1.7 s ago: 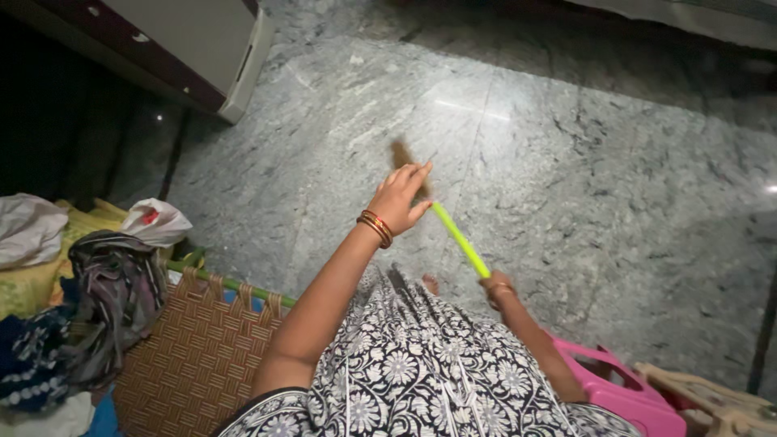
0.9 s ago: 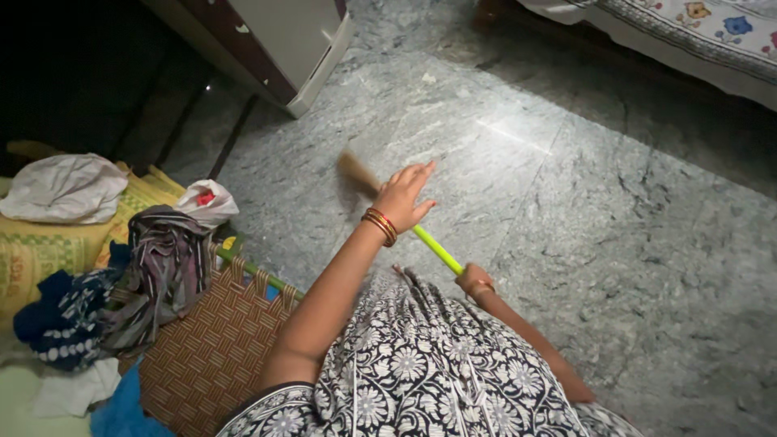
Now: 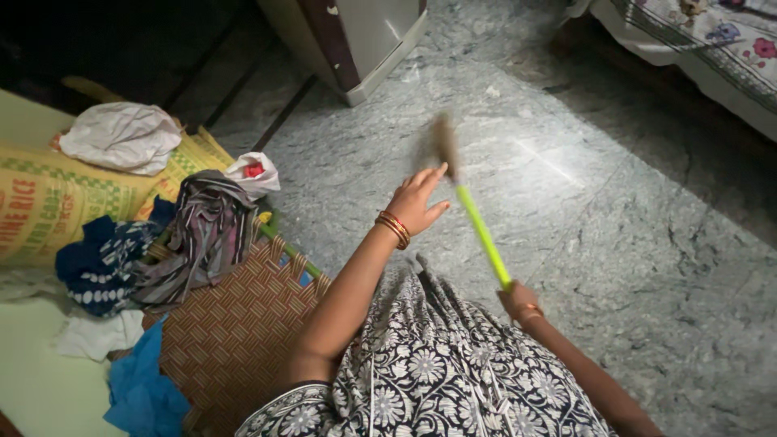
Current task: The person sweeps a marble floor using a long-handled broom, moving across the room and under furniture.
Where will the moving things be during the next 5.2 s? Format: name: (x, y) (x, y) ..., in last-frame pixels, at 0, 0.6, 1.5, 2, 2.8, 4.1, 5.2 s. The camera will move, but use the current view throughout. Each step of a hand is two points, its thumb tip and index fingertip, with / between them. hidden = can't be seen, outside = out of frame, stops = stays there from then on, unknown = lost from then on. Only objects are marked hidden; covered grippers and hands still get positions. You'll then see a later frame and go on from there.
grass broom with neon green handle: (469, 204) (467, 210) (427, 206) (555, 180) (453, 115) (494, 102) outside
left hand: (446, 205)/(444, 163) (431, 201)/(423, 162) (441, 183)/(431, 143) (475, 145)/(465, 105) (466, 78)/(468, 32) (410, 21)/outside outside
right hand: (494, 289)/(509, 287) (510, 274)/(516, 279) (471, 236)/(481, 231) (573, 248)/(583, 259) (489, 165)/(502, 168) (491, 165)/(493, 179) (501, 22)/(510, 39)

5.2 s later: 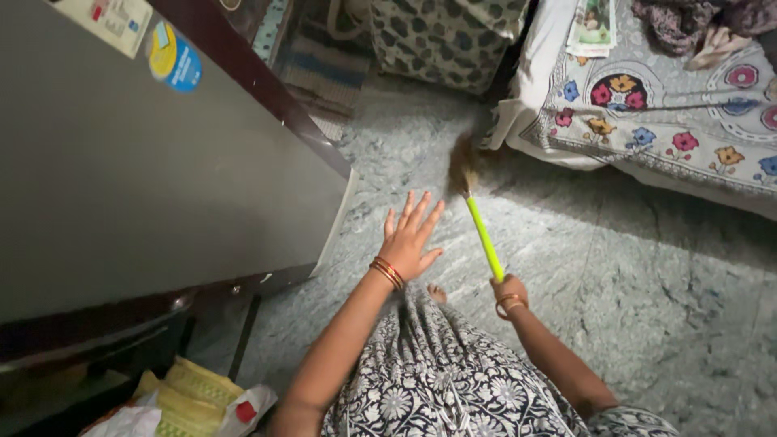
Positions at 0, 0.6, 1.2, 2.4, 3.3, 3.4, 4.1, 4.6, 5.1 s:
grass broom with neon green handle: (475, 211) (414, 124) (480, 120) (565, 310) (651, 381) (678, 399) (544, 389) outside (571, 419)
left hand: (441, 253)/(440, 204) (424, 195)/(416, 147) (427, 196)/(421, 150) (479, 331)/(496, 290) (590, 431)/(632, 405) (596, 436)/(639, 410) outside outside outside
right hand: (487, 273)/(501, 280) (458, 167)/(469, 167) (485, 172)/(496, 184) (539, 369)/(548, 381) outside outside outside outside outside

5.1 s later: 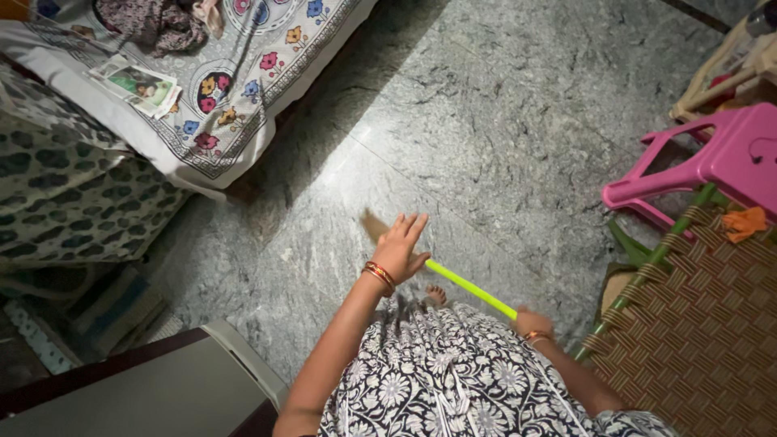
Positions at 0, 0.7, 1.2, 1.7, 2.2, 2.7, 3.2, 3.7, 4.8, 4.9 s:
grass broom with neon green handle: (442, 271) (495, 180) (478, 227) (502, 199) (480, 179) (523, 194) (479, 97) (560, 142) (612, 75) (596, 61)
left hand: (428, 257)/(424, 216) (430, 257)/(430, 214) (431, 256)/(432, 215) (431, 251)/(435, 211) (449, 202)/(459, 165) (453, 157)/(465, 120) (442, 116)/(451, 77) (461, 97)/(468, 61) (535, 13)/outside (535, 12)/outside
right hand: (511, 319)/(520, 312) (508, 251)/(521, 257) (487, 270)/(491, 280) (501, 271)/(504, 283) (484, 218)/(482, 230) (516, 265)/(523, 276) (485, 159)/(492, 166) (550, 194)/(561, 205) (607, 125)/(610, 137) (593, 114)/(601, 120)

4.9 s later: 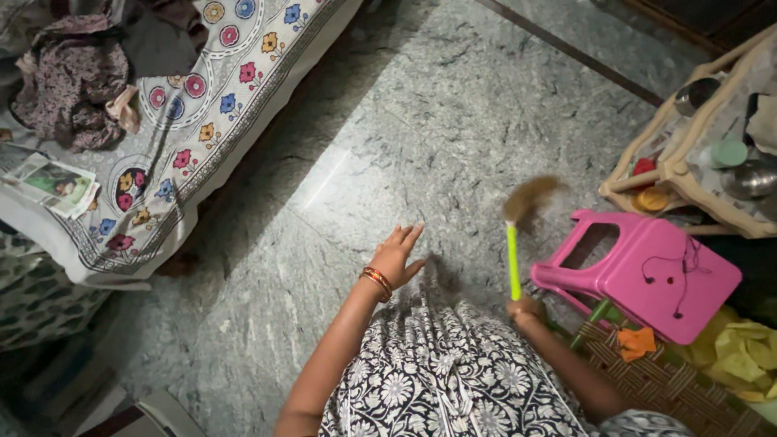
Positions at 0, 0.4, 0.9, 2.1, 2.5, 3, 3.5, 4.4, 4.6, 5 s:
grass broom with neon green handle: (511, 238) (456, 176) (477, 245) (384, 294) (409, 213) (366, 322) (426, 195) (430, 246) (444, 195) (445, 177)
left hand: (422, 264)/(420, 225) (423, 264)/(418, 226) (427, 264)/(421, 227) (364, 313)/(348, 279) (342, 325)/(324, 292) (355, 292)/(336, 261) (379, 284)/(361, 251) (400, 270)/(382, 237) stops
right hand: (507, 297)/(517, 299) (485, 236)/(496, 231) (503, 304)/(509, 299) (454, 304)/(456, 295) (447, 261)/(453, 255) (429, 308)/(430, 306) (483, 224)/(489, 222) (502, 254)/(509, 249) (508, 217)/(522, 212) (489, 233)/(506, 231)

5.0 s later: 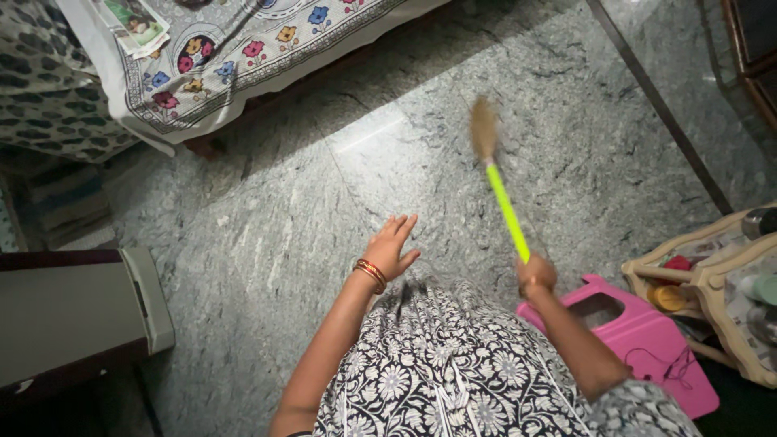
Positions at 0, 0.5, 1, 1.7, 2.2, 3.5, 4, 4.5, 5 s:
grass broom with neon green handle: (497, 182) (466, 257) (522, 176) (505, 243) (461, 193) (370, 192) (374, 208) (353, 171) (247, 280)
left hand: (417, 254)/(414, 216) (429, 249)/(427, 212) (415, 257)/(411, 219) (418, 256)/(416, 217) (400, 265)/(394, 228) (392, 265)/(383, 242) (384, 259)/(377, 241) (377, 232)/(366, 236) (291, 283)/(283, 291)
right hand: (513, 255)/(529, 259) (539, 301)/(553, 297) (547, 231)/(560, 236) (571, 302)/(585, 301) (492, 267)/(507, 270) (422, 247)/(434, 243) (428, 237)/(448, 233) (383, 232)/(400, 231) (362, 204)/(372, 181)

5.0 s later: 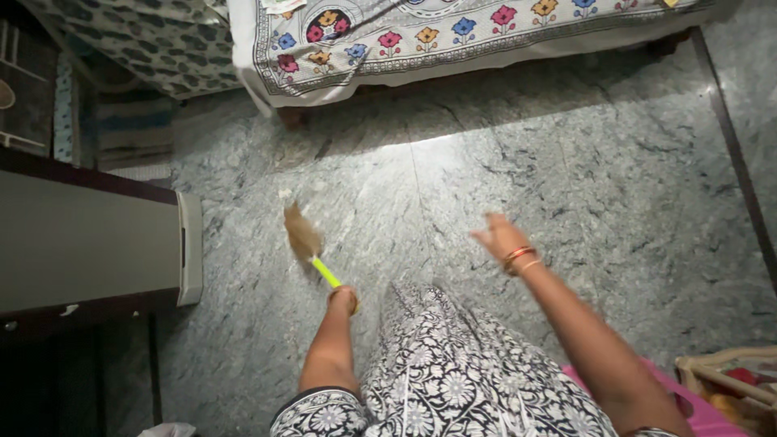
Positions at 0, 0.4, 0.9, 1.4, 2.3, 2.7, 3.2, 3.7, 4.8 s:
grass broom with neon green handle: (316, 260) (372, 221) (433, 186) (369, 202) (374, 181) (421, 158) (587, 151) (473, 189) (492, 250)
left hand: (357, 279)/(343, 283) (388, 283)/(377, 278) (418, 252)/(413, 247) (384, 252)/(380, 251) (395, 234)/(382, 232) (439, 215)/(429, 212) (542, 211)/(533, 197) (451, 250)/(443, 244) (445, 279)/(439, 266)
right hand: (471, 233)/(485, 215) (529, 208)/(532, 209) (543, 222)/(545, 224) (570, 216)/(572, 218) (603, 216)/(602, 219) (634, 257)/(635, 259) (653, 282)/(654, 283) (636, 287)/(633, 288) (573, 337)/(570, 337)

